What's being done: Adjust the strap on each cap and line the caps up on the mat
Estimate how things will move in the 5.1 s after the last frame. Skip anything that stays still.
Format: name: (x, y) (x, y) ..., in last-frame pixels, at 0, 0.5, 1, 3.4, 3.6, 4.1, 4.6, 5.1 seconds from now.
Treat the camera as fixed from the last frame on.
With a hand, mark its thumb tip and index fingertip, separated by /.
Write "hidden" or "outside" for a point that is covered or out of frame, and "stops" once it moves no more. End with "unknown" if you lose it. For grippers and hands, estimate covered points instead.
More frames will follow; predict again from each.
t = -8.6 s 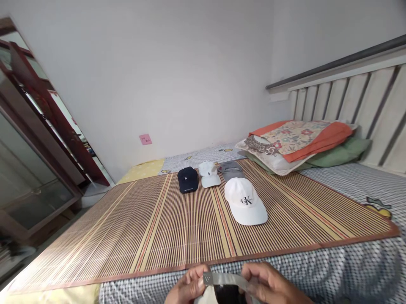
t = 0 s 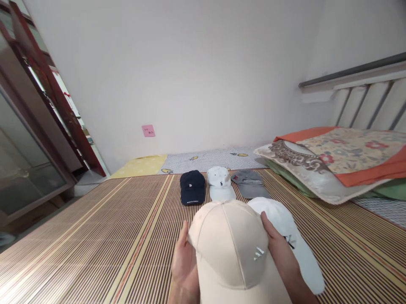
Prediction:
beige baseball cap: (236, 257) (236, 256) (220, 254) (196, 256) (203, 250) (219, 232) (219, 244) (218, 249)
left hand: (192, 220)/(211, 220) (199, 224)/(217, 221) (184, 225)/(196, 210) unknown
right hand: (254, 213)/(235, 212) (254, 216)/(249, 215) (250, 212)/(236, 210) (218, 237)/(211, 238) (223, 234)/(220, 233) unknown

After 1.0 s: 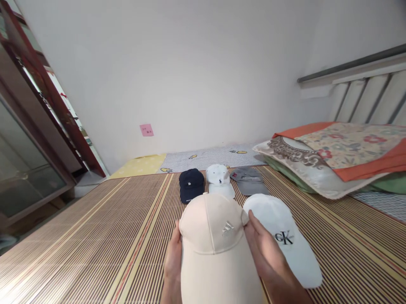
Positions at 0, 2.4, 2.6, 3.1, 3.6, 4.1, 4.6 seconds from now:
beige baseball cap: (217, 251) (195, 253) (202, 248) (218, 229) (217, 241) (217, 246) (220, 246)
right hand: (247, 209)/(233, 207) (216, 234)/(209, 235) (221, 231)/(218, 230) unknown

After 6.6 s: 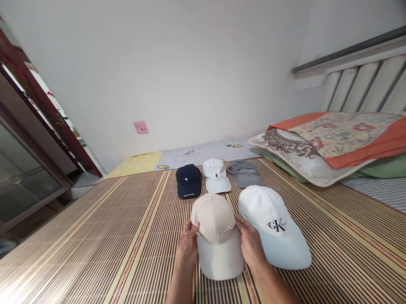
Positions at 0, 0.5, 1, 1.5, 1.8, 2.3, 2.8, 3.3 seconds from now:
left hand: (199, 222)/(193, 216) (194, 221)/(192, 218) (192, 226)/(188, 222) (185, 227)/(183, 224) (184, 228)/(183, 224) (183, 227)/(183, 224) (170, 226)/(168, 221) (179, 228)/(174, 221)
right hand: (235, 218)/(233, 214) (235, 220)/(233, 215) (240, 218)/(238, 213) (277, 227)/(284, 211) (287, 226)/(287, 209) (298, 221)/(296, 215) (309, 221)/(303, 216) (307, 230)/(298, 219)

